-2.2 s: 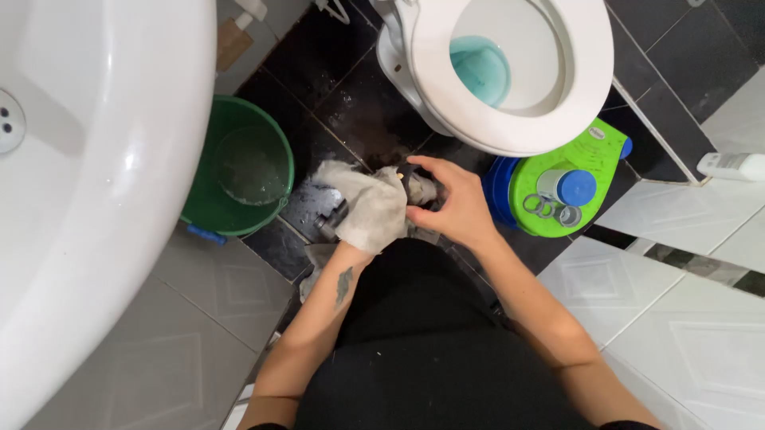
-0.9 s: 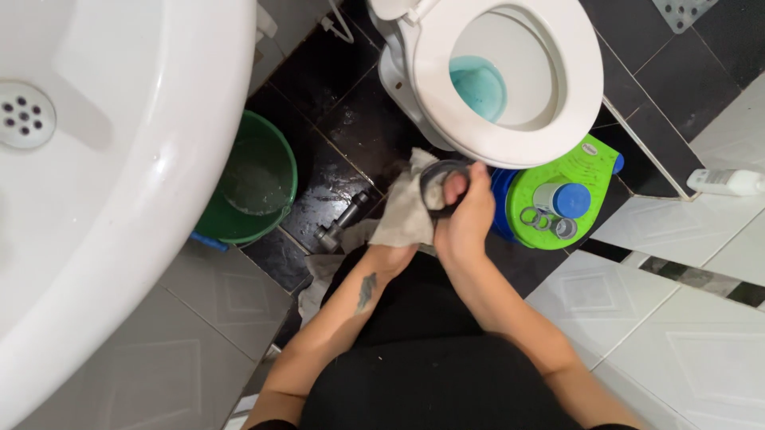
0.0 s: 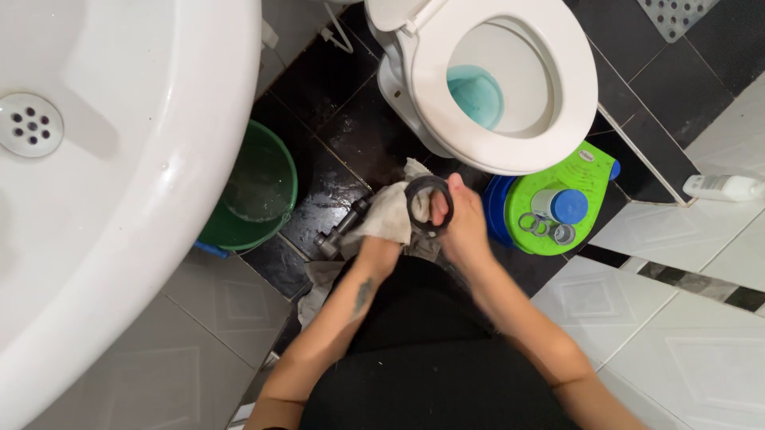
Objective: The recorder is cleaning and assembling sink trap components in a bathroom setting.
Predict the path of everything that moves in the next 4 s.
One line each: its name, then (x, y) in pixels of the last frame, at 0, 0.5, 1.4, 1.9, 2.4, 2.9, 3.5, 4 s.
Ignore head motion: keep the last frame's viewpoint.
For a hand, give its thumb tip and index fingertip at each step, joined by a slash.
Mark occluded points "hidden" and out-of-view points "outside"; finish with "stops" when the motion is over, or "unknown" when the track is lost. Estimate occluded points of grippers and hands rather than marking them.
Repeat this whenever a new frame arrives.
off-white cleaning rag: (385, 215) (385, 194) (373, 201) (309, 200) (271, 217) (271, 245) (361, 197) (360, 210)
black ring nut: (428, 204) (419, 182) (413, 218) (394, 235) (396, 234) (388, 244) stops
grey sink trap pipe: (343, 227) (343, 227) (343, 227) (343, 227) (343, 227) (360, 209) (399, 222) (422, 248)
left hand: (422, 199)/(426, 202) (398, 174)/(408, 177) (396, 194)/(407, 199) (301, 194)/(310, 179) (280, 230)/(266, 201) (264, 249)/(268, 232) (384, 202)/(376, 169) (413, 200)/(403, 177)
right hand: (457, 176)/(442, 210) (467, 171)/(428, 189) (431, 199)/(423, 221) (404, 226)/(398, 235) (369, 224)/(374, 227) (354, 211)/(361, 208) (396, 235)/(409, 200) (440, 241)/(402, 266)

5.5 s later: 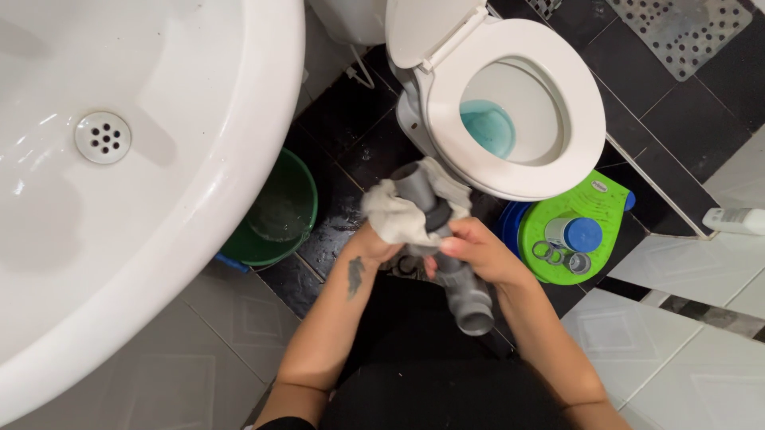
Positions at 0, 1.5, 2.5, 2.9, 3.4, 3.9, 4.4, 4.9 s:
off-white cleaning rag: (399, 215) (392, 211) (402, 238) (401, 242) (389, 244) stops
grey sink trap pipe: (446, 253) (412, 230) (451, 245) (448, 244) (431, 236) (438, 256) (433, 261) (433, 263)
left hand: (399, 210)/(401, 187) (415, 211)/(416, 205) (419, 216)/(419, 186) (434, 247)/(430, 220) (426, 258)/(417, 228) (395, 235)/(385, 210) (332, 250)/(330, 233) (325, 215)/(329, 208)
right hand: (448, 245)/(428, 253) (410, 236)/(417, 213) (442, 274)/(430, 243) (431, 256)/(422, 231) (403, 251)/(408, 228) (423, 253)/(414, 225) (408, 253)/(398, 215) (407, 247)/(397, 216)

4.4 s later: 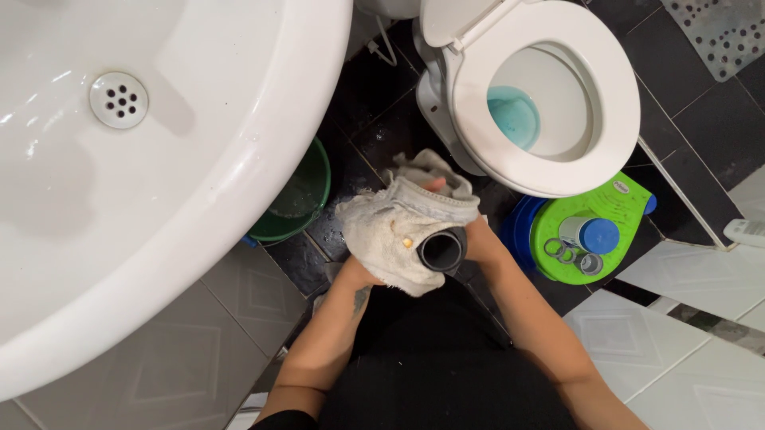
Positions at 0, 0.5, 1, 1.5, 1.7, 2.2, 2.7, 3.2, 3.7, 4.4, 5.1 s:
off-white cleaning rag: (394, 233) (395, 229) (334, 190) (330, 223) (352, 217) stops
grey sink trap pipe: (442, 248) (442, 250) (446, 197) (440, 210) (432, 213) (444, 214) (440, 212) (411, 217) (390, 227) (386, 231) (426, 212)
white petroleum jelly jar: (578, 232) (578, 232) (578, 232) (578, 232) (578, 232) (578, 232) (578, 232) (578, 232) (578, 232) (597, 241) (493, 286)
blue jar lid: (600, 235) (600, 235) (600, 235) (600, 235) (600, 235) (600, 235) (600, 235) (600, 235) (600, 235) (624, 257) (510, 287)
left hand: (340, 229)/(338, 211) (334, 193)/(338, 185) (336, 177)/(346, 180) (330, 227)/(322, 222) (383, 215)/(375, 209) (436, 238)/(441, 234) (445, 235)/(439, 227) (417, 236)/(403, 227) (399, 233)/(389, 226) (382, 246)/(378, 230) (486, 304)/(502, 259)
right hand: (419, 239)/(413, 198) (419, 233)/(412, 199) (458, 190)/(433, 177) (439, 206)/(431, 202) (435, 208)/(424, 203) (480, 178)/(440, 163) (458, 175)/(436, 169) (435, 213)/(431, 201) (548, 236)/(576, 242) (591, 258)/(640, 249) (509, 275)/(498, 276)

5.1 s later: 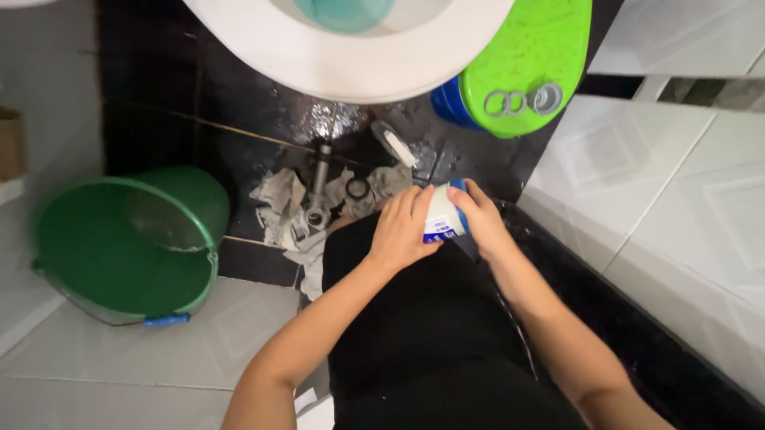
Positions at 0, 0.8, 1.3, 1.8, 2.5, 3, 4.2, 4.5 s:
white petroleum jelly jar: (439, 215) (409, 224) (372, 247) (369, 213) (365, 222) (383, 216) (410, 200) (452, 172)
blue jar lid: (460, 203) (442, 204) (411, 253) (407, 212) (526, 66) (529, 48) stops
left hand: (437, 244)/(430, 188) (407, 223)/(381, 202) (362, 205)/(387, 223) (336, 190)/(348, 181) (334, 189)/(372, 201) (343, 178)/(384, 179) (371, 171)/(407, 172) (404, 143)/(435, 153)
right hand: (451, 194)/(446, 188) (440, 197)/(431, 179) (425, 279)/(394, 294) (401, 236)/(394, 177) (496, 94)/(536, 32) (494, 85)/(493, 70) (449, 194)/(440, 149) (500, 147)/(474, 132)

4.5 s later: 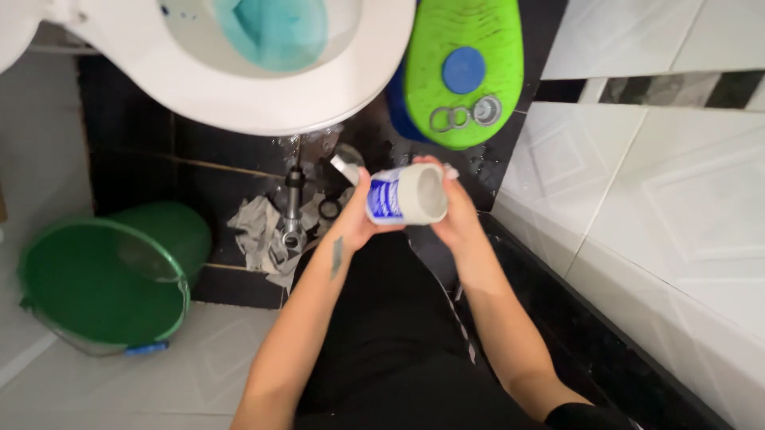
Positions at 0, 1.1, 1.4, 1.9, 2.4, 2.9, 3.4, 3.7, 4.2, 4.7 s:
grey sink trap pipe: (293, 211) (274, 211) (283, 204) (231, 253) (203, 306) (146, 348) (104, 376) (101, 386) (139, 365) (140, 367)
white petroleum jelly jar: (406, 196) (449, 108) stops
left hand: (359, 171)/(395, 178) (277, 230)/(265, 227) (300, 222)/(278, 213) (254, 276)/(241, 254) (223, 323)/(194, 290) (154, 348)/(124, 334) (109, 376)/(74, 362) (105, 382)/(71, 368) (159, 368)/(113, 348) (178, 390)/(131, 351)
right hand: (448, 171)/(426, 158) (422, 181)/(424, 172) (355, 234)/(354, 220) (313, 237)/(314, 243) (296, 251)/(270, 260) (175, 383)/(171, 321) (203, 396)/(184, 336) outside/(153, 337) (221, 413)/(182, 333) (226, 426)/(160, 367)

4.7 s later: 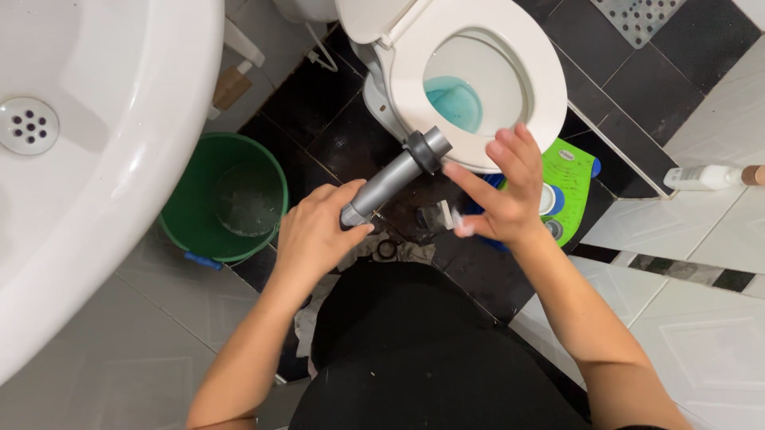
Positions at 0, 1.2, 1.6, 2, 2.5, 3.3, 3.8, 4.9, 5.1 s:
grey sink trap pipe: (380, 189) (376, 189) (381, 199) (387, 213) (390, 222) (387, 191) (390, 193) (392, 190) (395, 199)
left hand: (368, 232)/(363, 184) (355, 223)/(356, 172) (369, 242)/(367, 191) (372, 259)/(386, 224) (372, 270)/(394, 234) (386, 234)/(375, 184) (393, 236)/(384, 186) (387, 228)/(374, 181) (378, 235)/(374, 187)
right hand: (456, 233)/(449, 169) (428, 210)/(423, 139) (434, 229)/(427, 164) (456, 193)/(467, 107) (462, 162)/(474, 124) (546, 188)/(445, 159) (477, 210)/(437, 149) (480, 230)/(467, 158) (445, 246)/(442, 185)

